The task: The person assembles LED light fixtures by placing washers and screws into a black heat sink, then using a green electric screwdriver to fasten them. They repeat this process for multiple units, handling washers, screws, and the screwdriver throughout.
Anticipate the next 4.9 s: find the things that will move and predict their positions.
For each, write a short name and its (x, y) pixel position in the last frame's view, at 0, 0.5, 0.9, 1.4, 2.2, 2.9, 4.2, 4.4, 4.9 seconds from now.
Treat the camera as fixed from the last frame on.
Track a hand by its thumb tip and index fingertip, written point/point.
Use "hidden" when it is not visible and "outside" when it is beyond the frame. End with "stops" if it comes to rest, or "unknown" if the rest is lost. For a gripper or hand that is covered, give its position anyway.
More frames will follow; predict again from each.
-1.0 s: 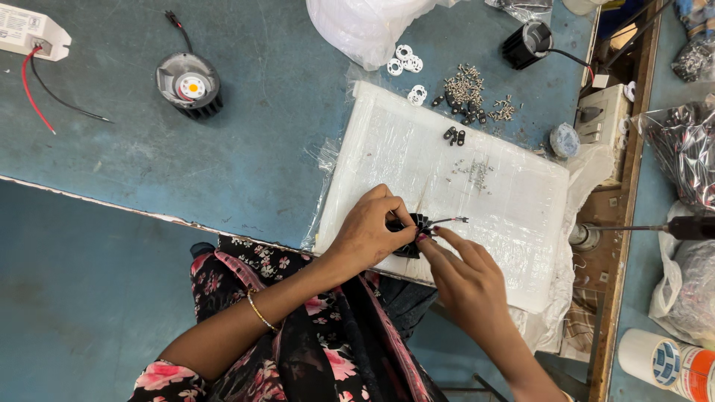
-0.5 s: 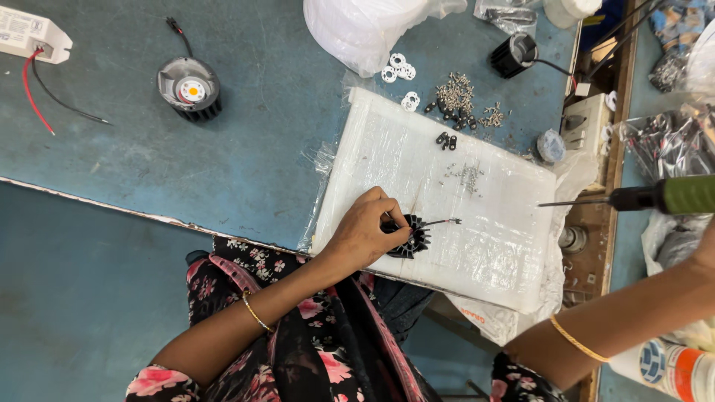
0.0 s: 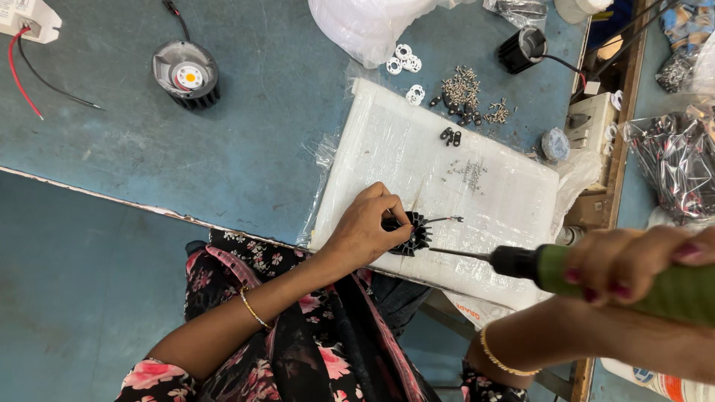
green electric screwdriver: (614, 279) (602, 270) (599, 267) (594, 263) (595, 265) (592, 250) (579, 245) (572, 239) (570, 231)
left hand: (407, 232)/(397, 231) (406, 231)/(396, 230) (406, 231)/(397, 230) (407, 230)/(397, 229) (410, 232)/(400, 230) (407, 224)/(401, 222) (394, 265)/(410, 204) (399, 260)/(409, 201) (401, 260)/(408, 202)
right hand: outside/(676, 261) outside/(604, 261) outside/(604, 258) (711, 380)/(592, 258) outside/(598, 253) outside/(602, 235) (698, 356)/(583, 235) (678, 353)/(573, 227) (695, 333)/(570, 221)

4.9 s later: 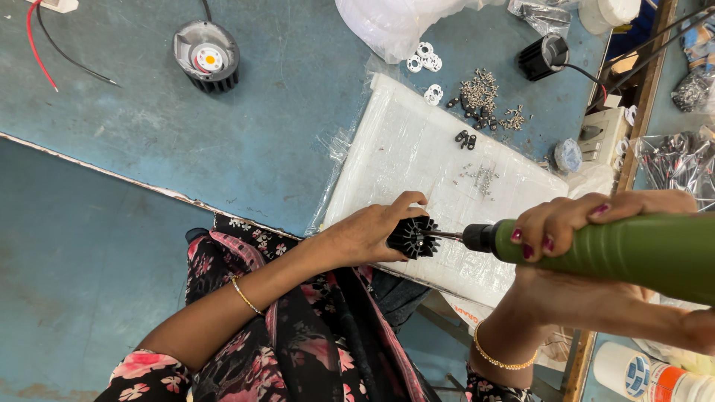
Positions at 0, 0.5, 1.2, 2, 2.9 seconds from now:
green electric screwdriver: (592, 246) (582, 248) (595, 273) (591, 272) (588, 269)
right hand: outside/(594, 236) (703, 347)/(593, 240) (698, 360)/(625, 259) (707, 367)/(625, 262) (667, 329)/(617, 262)

